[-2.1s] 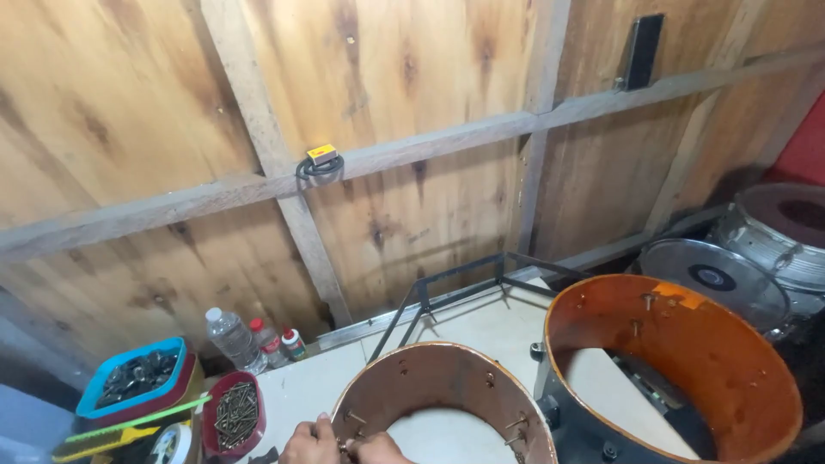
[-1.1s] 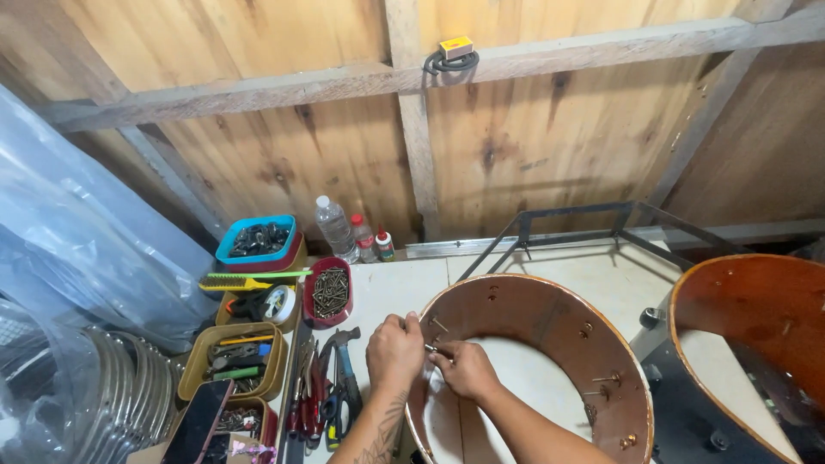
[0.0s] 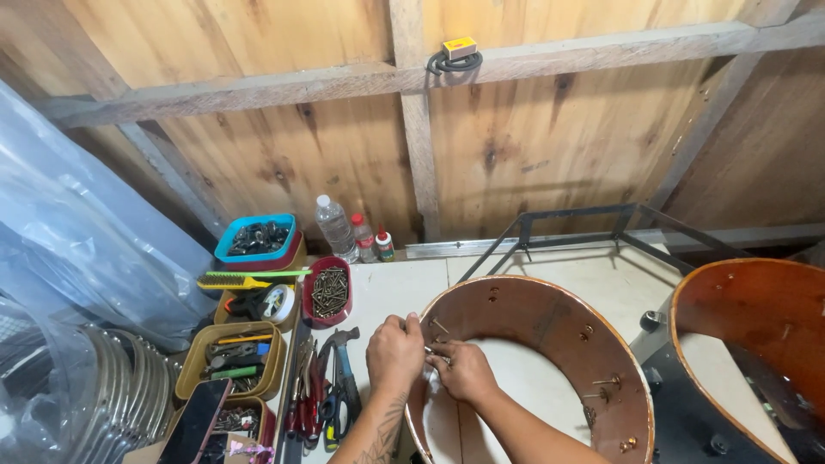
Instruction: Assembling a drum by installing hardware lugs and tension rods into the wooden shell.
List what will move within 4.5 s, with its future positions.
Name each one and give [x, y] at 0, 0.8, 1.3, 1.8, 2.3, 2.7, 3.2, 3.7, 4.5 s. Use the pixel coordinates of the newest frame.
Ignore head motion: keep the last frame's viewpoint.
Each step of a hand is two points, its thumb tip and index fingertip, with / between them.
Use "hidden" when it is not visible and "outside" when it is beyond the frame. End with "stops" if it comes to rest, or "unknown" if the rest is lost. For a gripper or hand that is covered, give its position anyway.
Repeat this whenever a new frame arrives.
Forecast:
small metal socket wrench: [438, 358] [433, 367] [429, 382] [431, 357] stops
right hand: [429, 358]/[428, 345] [427, 354]/[427, 363] [426, 348]/[429, 364] [429, 360]/[426, 358] [432, 356]/[428, 348] stops

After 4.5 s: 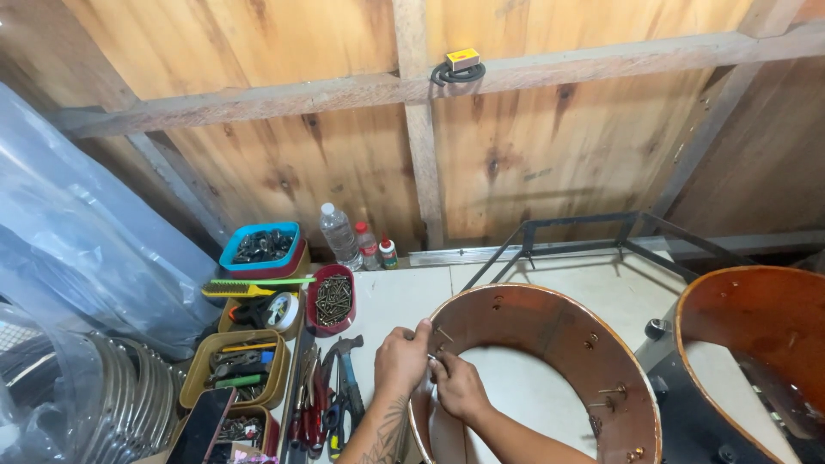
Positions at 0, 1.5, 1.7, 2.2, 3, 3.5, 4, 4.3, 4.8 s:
small metal socket wrench: [434, 366] [436, 365] [440, 362] [442, 365] [437, 368] [433, 365] [432, 391] [440, 388] [443, 370]
right hand: [433, 361]/[432, 361] [433, 368]/[434, 360] [434, 362]/[437, 354] [434, 367]/[433, 357] [432, 364]/[433, 358] [435, 361]/[435, 373] stops

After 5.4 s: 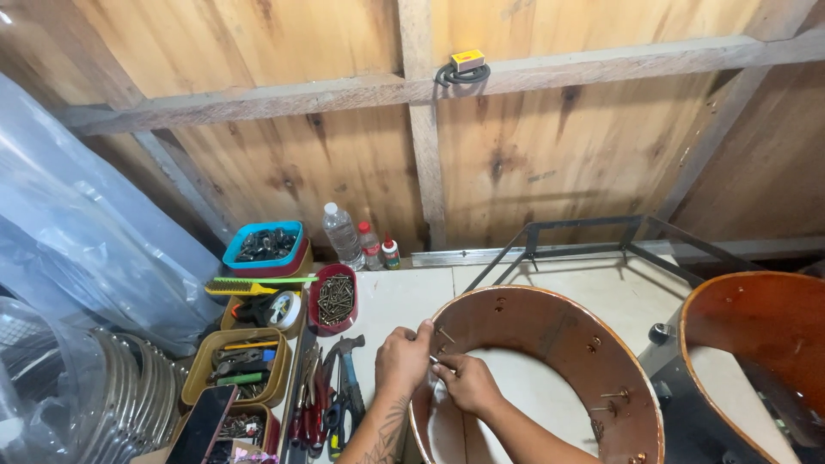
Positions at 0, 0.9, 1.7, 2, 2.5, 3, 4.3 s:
wooden drum shell with brown interior: [536, 392] [537, 393] [536, 392] [536, 390] [539, 388] [543, 378] [538, 363]
small metal socket wrench: [442, 367] [436, 367] [454, 381] [456, 380] [449, 371] [449, 369] [456, 356]
left hand: [427, 319]/[416, 340] [427, 320]/[417, 342] [418, 317]/[418, 342] [405, 329]/[416, 346] [426, 365]/[410, 335] stops
right hand: [435, 367]/[435, 361] [436, 361]/[433, 365] [443, 357]/[444, 371] [438, 364]/[443, 377] [441, 360]/[437, 363] [441, 361]/[438, 365] [455, 360]/[449, 358]

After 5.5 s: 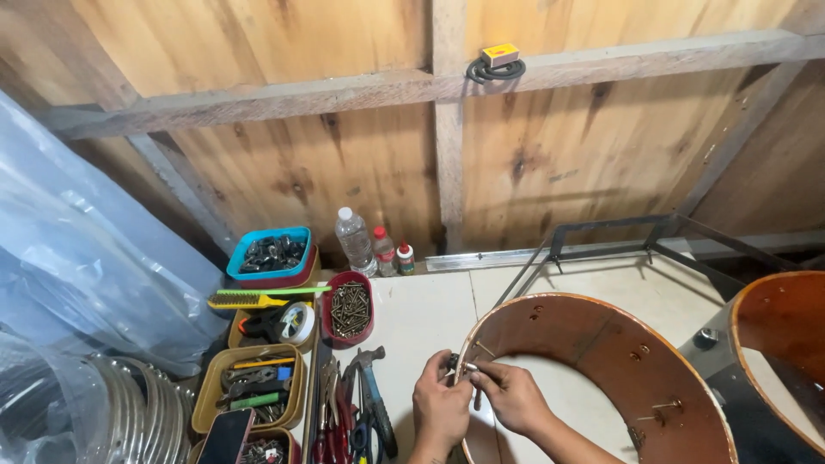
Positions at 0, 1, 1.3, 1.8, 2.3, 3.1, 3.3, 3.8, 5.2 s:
wooden drum shell with brown interior: [596, 397] [594, 392] [596, 396] [569, 391] [562, 385] [561, 385] [563, 386] [565, 385] [559, 380]
small metal socket wrench: [477, 383] [479, 382] [484, 401] [552, 386] [480, 398] [460, 431] [462, 433] [469, 430] [459, 428]
left hand: [466, 378]/[448, 352] [468, 378]/[449, 351] [469, 379]/[445, 351] [458, 352]/[441, 326] [420, 406]/[420, 399] [482, 463]/[421, 432] outside/[422, 433] [488, 453]/[423, 430] outside/[421, 441]
right hand: [474, 376]/[471, 365] [474, 369]/[469, 379] [475, 373]/[479, 384] [538, 361]/[540, 374] [483, 405]/[478, 403] [471, 430]/[456, 431] [470, 431]/[455, 429] [463, 435]/[483, 442] [463, 432]/[454, 431]

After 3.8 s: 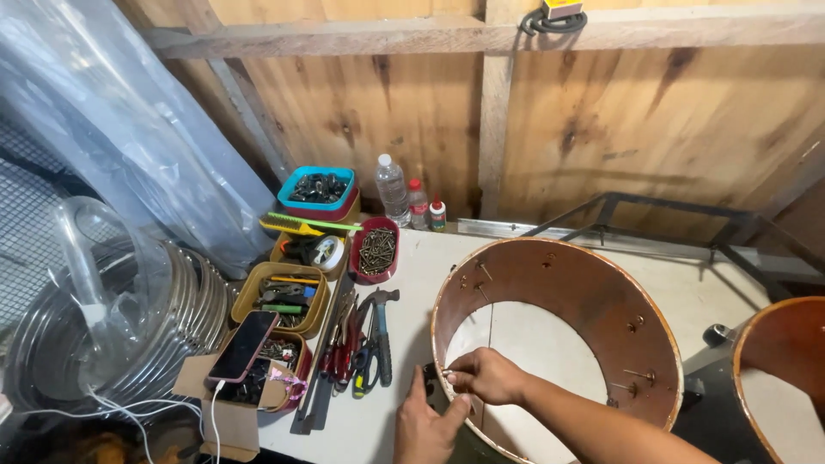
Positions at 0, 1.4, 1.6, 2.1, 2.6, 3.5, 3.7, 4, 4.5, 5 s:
right hand: [449, 379]/[465, 390] [450, 378]/[443, 376] [453, 376]/[443, 377] [445, 377]/[439, 369] [445, 377]/[440, 363] [441, 370]/[453, 387] [448, 374]/[458, 388] [451, 376]/[461, 388] [452, 377]/[447, 374] [447, 377]/[451, 380]

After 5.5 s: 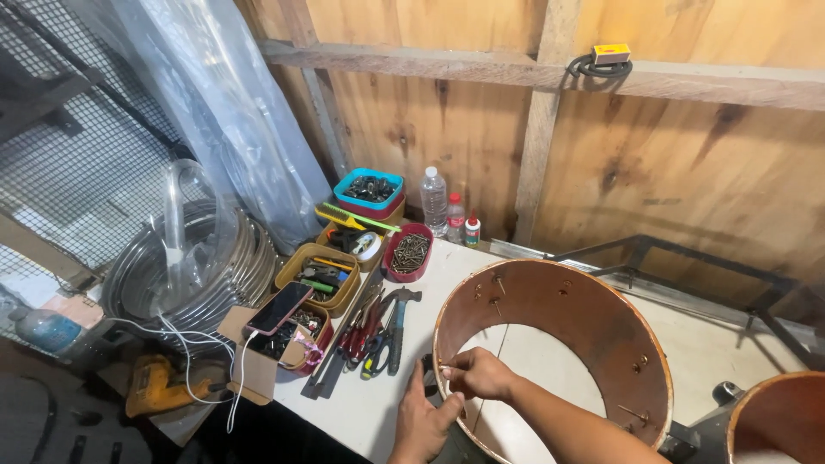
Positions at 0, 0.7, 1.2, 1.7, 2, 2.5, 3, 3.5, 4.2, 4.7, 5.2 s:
small metal socket wrench: [451, 374] [457, 366] [453, 370] [450, 372] [449, 370] [457, 379] [465, 386] [452, 375] stops
right hand: [442, 372]/[453, 384] [455, 375]/[466, 381] [447, 379]/[445, 369] [444, 378]/[445, 376] [443, 376]/[443, 369] [442, 371]/[444, 381] [452, 377]/[459, 388] [446, 385]/[446, 380] [445, 380]/[445, 374] [442, 376]/[450, 385] [443, 374]/[451, 384]

